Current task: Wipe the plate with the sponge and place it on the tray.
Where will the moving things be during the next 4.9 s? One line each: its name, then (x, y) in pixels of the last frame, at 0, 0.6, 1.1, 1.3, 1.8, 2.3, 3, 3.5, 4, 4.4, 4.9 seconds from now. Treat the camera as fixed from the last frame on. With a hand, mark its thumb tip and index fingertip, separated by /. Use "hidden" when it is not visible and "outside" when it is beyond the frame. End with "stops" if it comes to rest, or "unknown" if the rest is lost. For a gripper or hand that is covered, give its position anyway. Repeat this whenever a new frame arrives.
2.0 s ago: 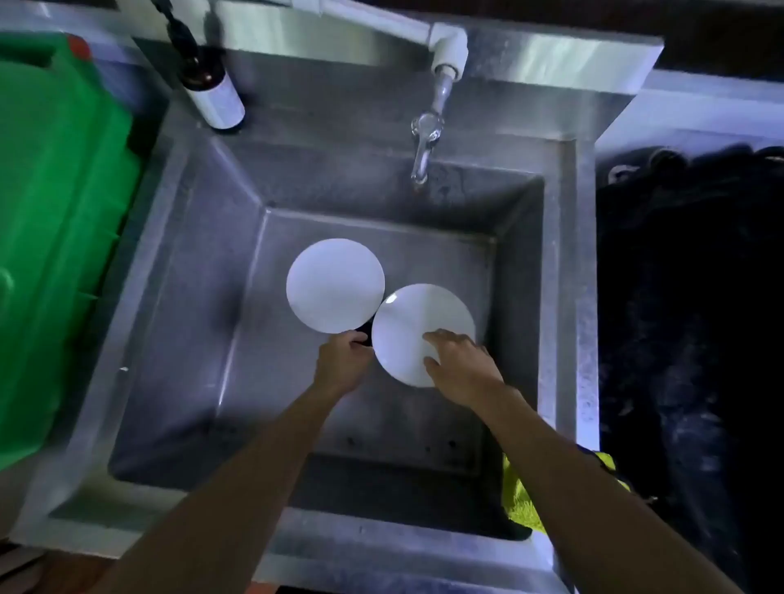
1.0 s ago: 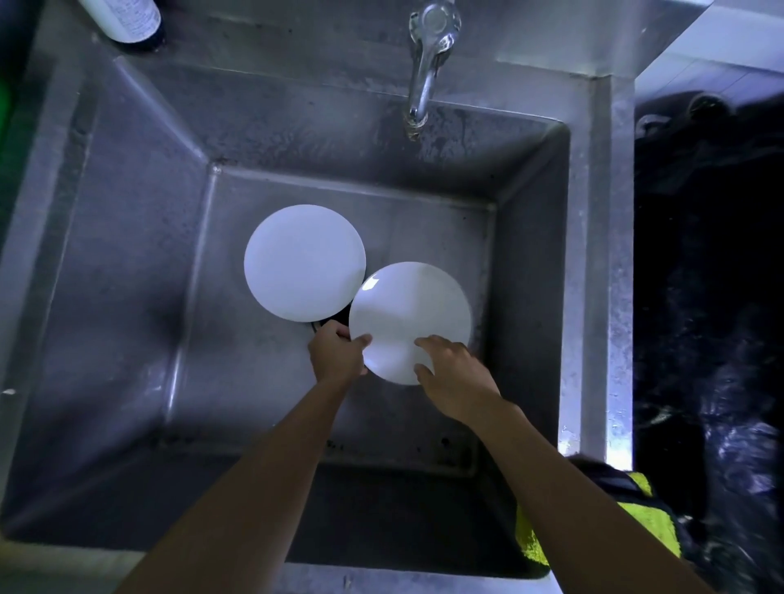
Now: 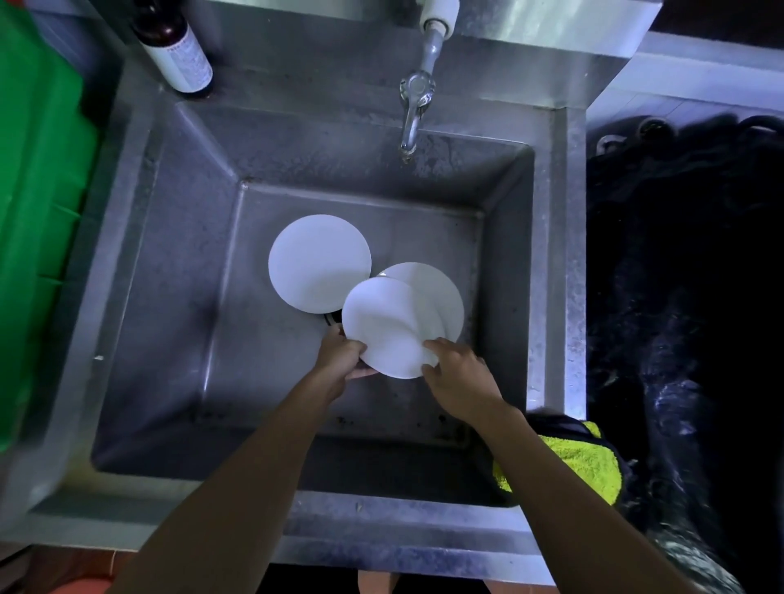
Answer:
white round plate: (393, 327) (408, 346) (455, 353) (461, 355) (458, 355) (434, 341) (404, 325) (410, 323) (401, 322) (387, 304) (355, 267)
yellow sponge cloth with black trim: (560, 463) (560, 463) (560, 463) (555, 460) (559, 447) (466, 363) (428, 327) (436, 297) (355, 267) (317, 244) (404, 199)
left hand: (364, 350)/(365, 325) (368, 364)/(373, 326) (412, 375)/(415, 334) (416, 375)/(419, 336) (414, 379)/(416, 338) (387, 378)/(390, 335) (361, 377)/(360, 335) (360, 374)/(364, 330) (327, 370)/(348, 331) (311, 356)/(327, 310) (296, 330)/(308, 281)
right hand: (428, 366)/(425, 342) (504, 414)/(498, 384) (501, 466)/(521, 418) (513, 461)/(523, 418) (550, 449)/(541, 413) (468, 375)/(441, 332) (425, 347)/(419, 300) (424, 314)/(438, 261) (335, 297)/(340, 224) (300, 274)/(301, 193) (386, 213)/(408, 150)

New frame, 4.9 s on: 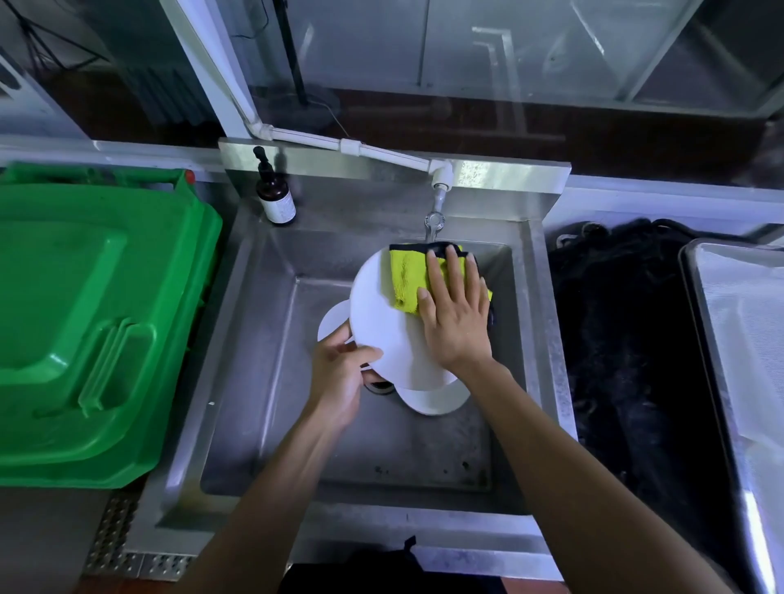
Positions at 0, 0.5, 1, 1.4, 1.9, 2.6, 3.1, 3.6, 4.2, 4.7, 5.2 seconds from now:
white round plate: (414, 318) (404, 298) (383, 296) (380, 312) (386, 328) (387, 330) (400, 321) (414, 334) (391, 312) stops
yellow sponge cloth with black trim: (436, 282) (416, 314) (409, 330) (425, 320) (433, 305) (430, 303) (443, 318) (444, 343) (446, 360) (443, 327) (430, 335)
left hand: (381, 356)/(385, 329) (376, 336)/(380, 312) (363, 353)/(361, 326) (352, 362)/(351, 337) (332, 361)/(340, 339) (332, 325)/(357, 317) (347, 314)/(370, 284) (386, 320)/(388, 330) (370, 317)/(369, 309) (376, 321)/(378, 303) (380, 324)/(376, 309)
right hand: (427, 290)/(436, 255) (398, 318)/(415, 285) (402, 345)/(425, 318) (427, 330)/(452, 303) (432, 315)/(454, 283) (432, 311)/(434, 274) (473, 337)/(455, 299) (466, 350)/(450, 328) (463, 369)/(456, 324) (441, 324)/(442, 297) (405, 344)/(418, 312)

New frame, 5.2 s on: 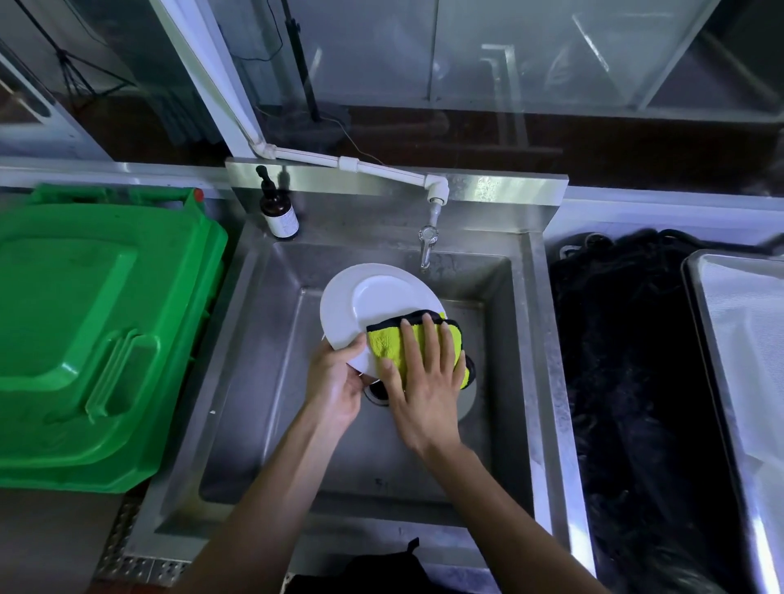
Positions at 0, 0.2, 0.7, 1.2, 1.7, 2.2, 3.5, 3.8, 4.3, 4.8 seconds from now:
white round plate: (383, 323) (383, 328) (404, 364) (401, 373) (388, 345) (375, 336) (355, 337) (361, 353) (361, 375) (373, 335)
yellow sponge cloth with black trim: (416, 348) (429, 337) (427, 314) (388, 328) (411, 308) (399, 333) (409, 334) (408, 323) (376, 321) (411, 329)
left hand: (369, 337)/(367, 322) (368, 349)/(367, 323) (375, 381)/(382, 356) (383, 388)/(390, 373) (375, 370)/(380, 344) (367, 351)/(370, 330) (334, 363)/(342, 340) (331, 374)/(343, 353) (341, 382)/(353, 365) (362, 352)/(370, 340)
right hand: (391, 356)/(408, 324) (419, 339)/(430, 308) (422, 305)/(419, 278) (372, 346)/(361, 310) (401, 305)/(411, 271) (384, 337)/(394, 301) (406, 333)/(424, 300) (404, 318)/(419, 285) (366, 326)/(366, 292) (409, 341)/(418, 307)

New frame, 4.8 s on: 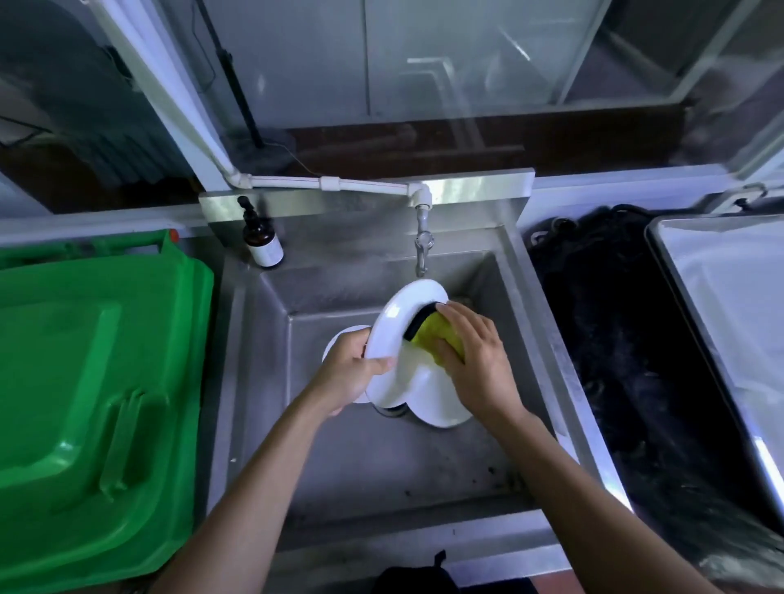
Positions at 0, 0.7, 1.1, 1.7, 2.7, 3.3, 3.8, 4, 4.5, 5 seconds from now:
white round plate: (405, 343) (580, 289) (736, 283) (762, 311) (755, 300) stops
yellow sponge cloth with black trim: (437, 331) (663, 354) outside outside outside outside (571, 340) (497, 352) (453, 367) (448, 366)
left hand: (394, 362)/(399, 349) (564, 308)/(603, 294) (709, 299)/(770, 298) (737, 342)/outside (741, 338)/(758, 331) (727, 336)/(719, 326) (501, 350)/(496, 352) (439, 367)/(439, 358) (401, 393)/(412, 398) (412, 390)/(409, 392)
right hand: (438, 343)/(440, 308) (666, 357)/(671, 330) outside outside outside outside (577, 345)/(571, 318) (505, 357)/(495, 332) (463, 374)/(458, 353) (456, 370)/(451, 353)

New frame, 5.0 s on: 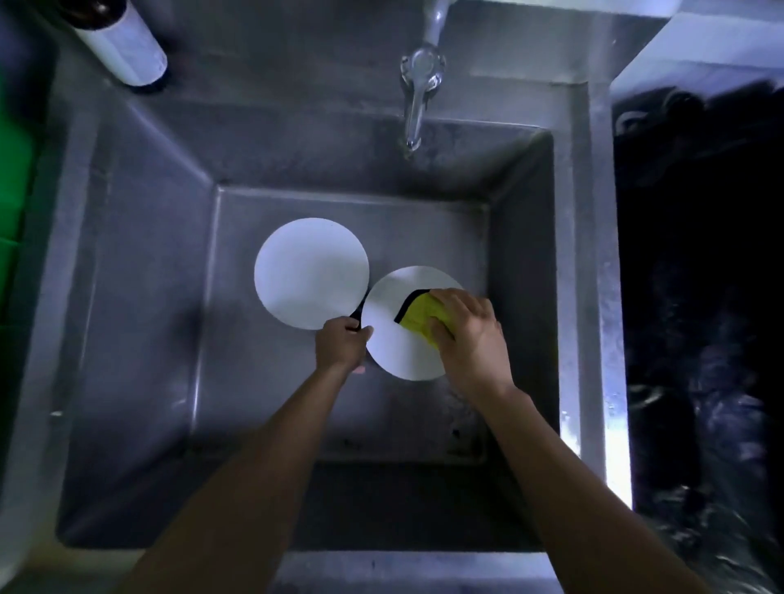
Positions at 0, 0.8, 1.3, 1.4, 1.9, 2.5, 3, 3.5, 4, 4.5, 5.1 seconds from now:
white round plate: (416, 322) (416, 325) (397, 337) (395, 339) (372, 352) (395, 346) (429, 320) (438, 307) (409, 252) (394, 181) (411, 267)
yellow sponge cloth with black trim: (425, 315) (424, 345) (427, 360) (426, 362) (426, 378) (434, 354) (457, 316) (410, 204) (501, 207) (423, 295) (509, 212)
left hand: (371, 329)/(367, 331) (372, 338)/(364, 343) (353, 355)/(351, 356) (352, 356)/(348, 354) (340, 373)/(341, 340) (324, 387)/(348, 321) (334, 393)/(372, 313) (325, 394)/(355, 328) (317, 388)/(327, 300) (316, 363)/(319, 234) (312, 398)/(320, 310)
right hand: (437, 324)/(435, 295) (437, 354)/(435, 324) (440, 370)/(438, 337) (439, 373)/(436, 340) (439, 396)/(438, 352) (407, 383)/(409, 321) (430, 353)/(419, 262) (368, 253)/(359, 117) (474, 221)/(495, 118) (397, 324)/(427, 209) (488, 223)/(498, 130)

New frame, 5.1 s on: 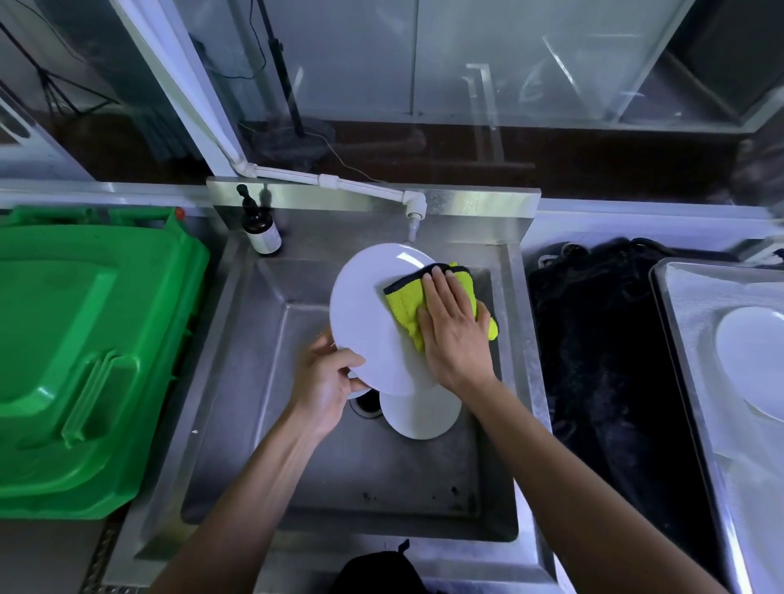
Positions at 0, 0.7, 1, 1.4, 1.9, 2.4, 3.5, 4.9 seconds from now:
white round plate: (396, 318) (413, 332) (411, 334) (394, 326) (374, 314) (364, 308) (377, 329) (404, 327)
yellow sponge cloth with black trim: (436, 304) (380, 304) (392, 281) (419, 301) (384, 338) (410, 339) (435, 321) (450, 322)
left hand: (362, 364)/(364, 337) (369, 368)/(375, 350) (369, 369)/(379, 342) (362, 368)/(367, 340) (349, 370)/(355, 329) (337, 367)/(336, 339) (321, 360)/(336, 334) (331, 326)/(351, 352)
right hand: (427, 307)/(430, 275) (367, 319)/(359, 279) (382, 290)/(380, 251) (410, 303)/(416, 268) (371, 340)/(385, 304) (403, 340)/(426, 312) (430, 326)/(451, 292) (465, 338)/(464, 303)

